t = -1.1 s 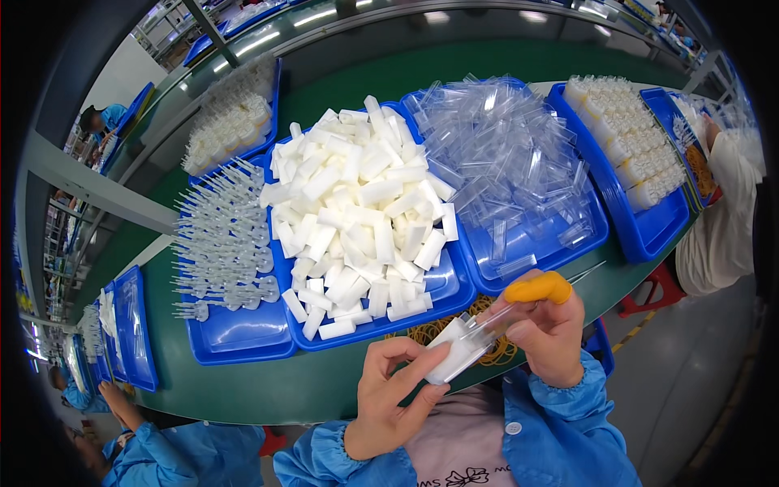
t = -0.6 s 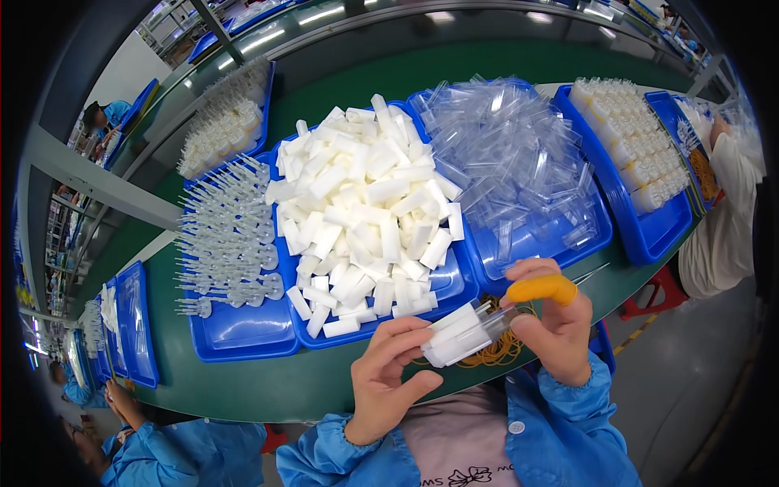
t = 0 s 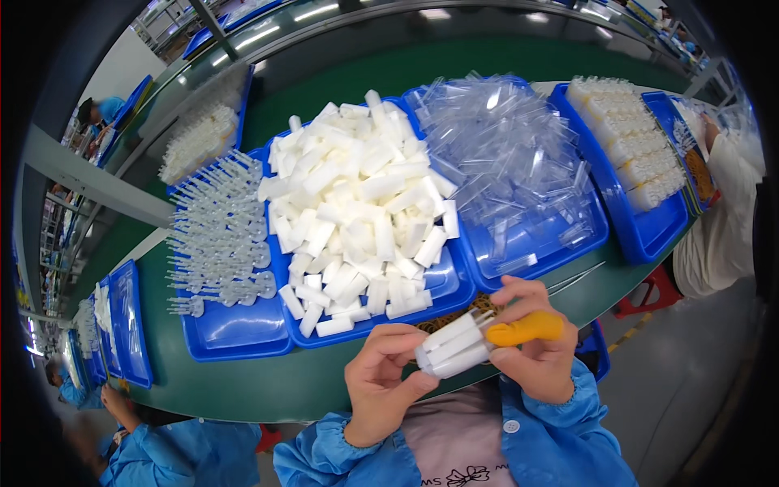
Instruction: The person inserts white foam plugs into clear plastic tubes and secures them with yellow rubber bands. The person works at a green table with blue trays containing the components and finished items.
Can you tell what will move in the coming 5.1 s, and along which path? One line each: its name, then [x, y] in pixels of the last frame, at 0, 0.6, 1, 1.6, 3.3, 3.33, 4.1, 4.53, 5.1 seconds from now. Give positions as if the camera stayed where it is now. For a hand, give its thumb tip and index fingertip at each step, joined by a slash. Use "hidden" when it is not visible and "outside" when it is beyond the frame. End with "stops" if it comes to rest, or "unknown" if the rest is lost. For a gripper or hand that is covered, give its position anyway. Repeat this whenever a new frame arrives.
bundle of white foam plugs in clear tubes: [454, 346] [424, 336] [446, 346] [456, 343] [395, 391] [390, 390] [388, 383] [440, 395] [419, 410]
clear plastic tube: hidden hidden [509, 300] [494, 320] hidden hidden hidden hidden hidden
yellow rubber band: hidden hidden hidden hidden hidden hidden [538, 303] [461, 363] [442, 412]
left hand: [437, 377]/[420, 339] [401, 362]/[390, 327] [436, 384]/[410, 352] [444, 380]/[440, 341] [368, 387]/[412, 370] [365, 387]/[410, 365] [415, 402]/[417, 356] [473, 416]/[461, 355] [454, 429]/[449, 398]
right hand: [485, 357]/[489, 333] [540, 228]/[550, 205] [522, 301]/[526, 263] [510, 323]/[517, 281] [535, 318]/[541, 304] [534, 315]/[540, 303] [552, 297]/[556, 290] [478, 370]/[473, 346] [478, 452]/[446, 453]

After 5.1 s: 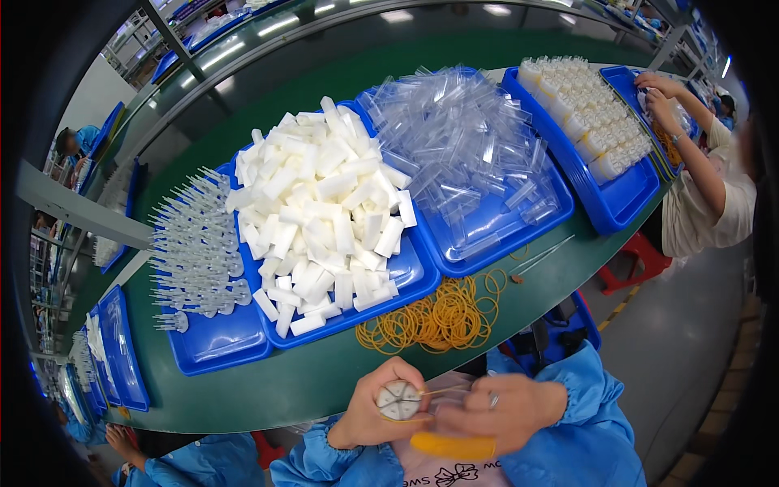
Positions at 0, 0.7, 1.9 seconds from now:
bundle of white foam plugs in clear tubes: [398, 399] [340, 389] [349, 359]
yellow rubber band: [420, 399] [404, 388] [353, 357]
left hand: [436, 417]/[426, 385] [340, 409]/[343, 357] [364, 370]/[343, 316]
right hand: [462, 437]/[426, 439] [520, 394]/[489, 402] [552, 266]/[555, 255]

